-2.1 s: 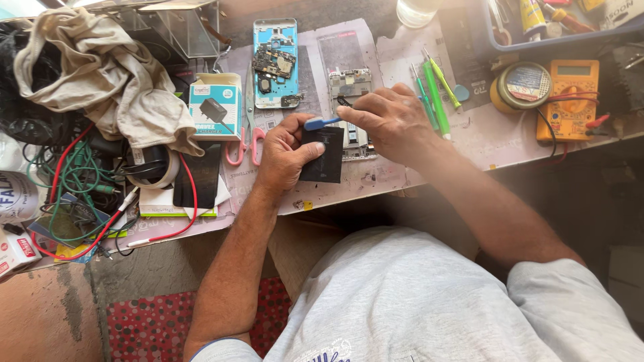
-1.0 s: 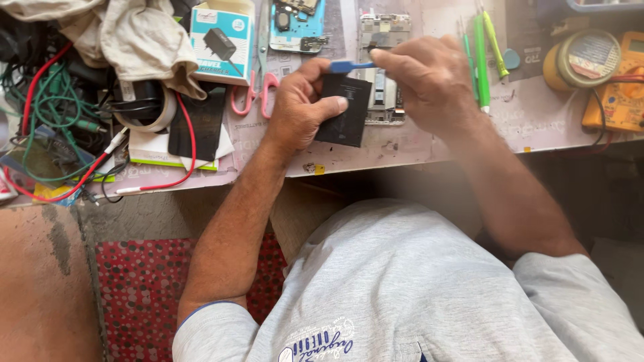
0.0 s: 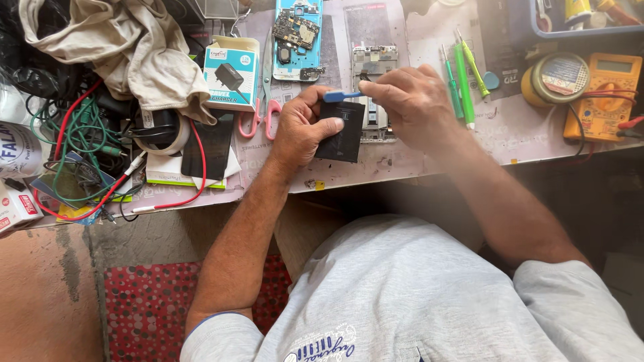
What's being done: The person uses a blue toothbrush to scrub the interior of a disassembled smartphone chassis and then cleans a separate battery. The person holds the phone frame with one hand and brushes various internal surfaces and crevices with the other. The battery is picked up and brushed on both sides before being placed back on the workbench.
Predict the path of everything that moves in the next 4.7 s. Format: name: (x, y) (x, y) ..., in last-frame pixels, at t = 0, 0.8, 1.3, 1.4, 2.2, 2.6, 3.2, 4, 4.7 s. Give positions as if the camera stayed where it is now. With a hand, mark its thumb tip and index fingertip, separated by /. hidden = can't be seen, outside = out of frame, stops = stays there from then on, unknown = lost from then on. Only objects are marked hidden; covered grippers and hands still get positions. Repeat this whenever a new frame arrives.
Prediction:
blue toothbrush: (342, 96) (348, 98) (349, 91) (348, 97) (352, 94) (362, 87) (348, 96) (347, 94) (342, 99)
right hand: (386, 98)/(368, 90) (387, 94)/(371, 90) (387, 94)/(373, 91) (389, 94)/(374, 92) (386, 83)/(372, 83) (394, 84)/(379, 83) (388, 93)/(372, 84) (385, 90)/(369, 85) (385, 94)/(369, 92)

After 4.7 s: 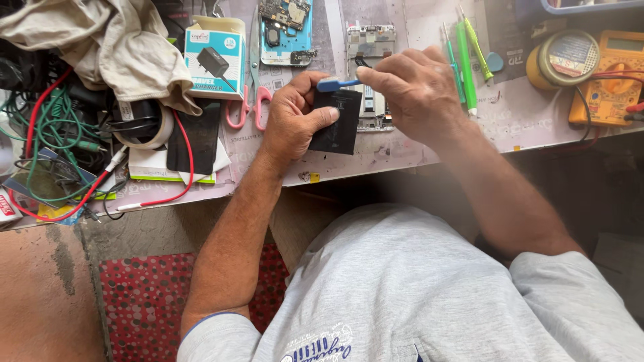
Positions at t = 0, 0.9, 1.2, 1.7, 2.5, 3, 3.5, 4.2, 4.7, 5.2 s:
blue toothbrush: (338, 84) (347, 80) (349, 79) (346, 85) (369, 71) (349, 78) (328, 108) (353, 50) (353, 76) (325, 85)
black phone battery: (335, 121) (335, 121) (336, 120) (337, 121) (305, 119) (309, 122) (287, 129) (319, 116) stops
left hand: (337, 113)/(339, 83) (336, 115)/(338, 85) (336, 113)/(338, 83) (337, 114)/(339, 81) (306, 112)/(300, 78) (304, 112)/(302, 79) (266, 84)/(327, 82) (317, 92)/(317, 86) (312, 91)/(314, 78) (317, 94)/(320, 83)
right hand: (385, 78)/(367, 76) (386, 77)/(371, 73) (388, 77)/(370, 73) (387, 77)/(369, 73) (396, 73)/(391, 65) (380, 87)/(375, 76) (357, 113)/(352, 104) (378, 49)/(372, 35) (390, 74)/(379, 70) (368, 77)/(353, 76)

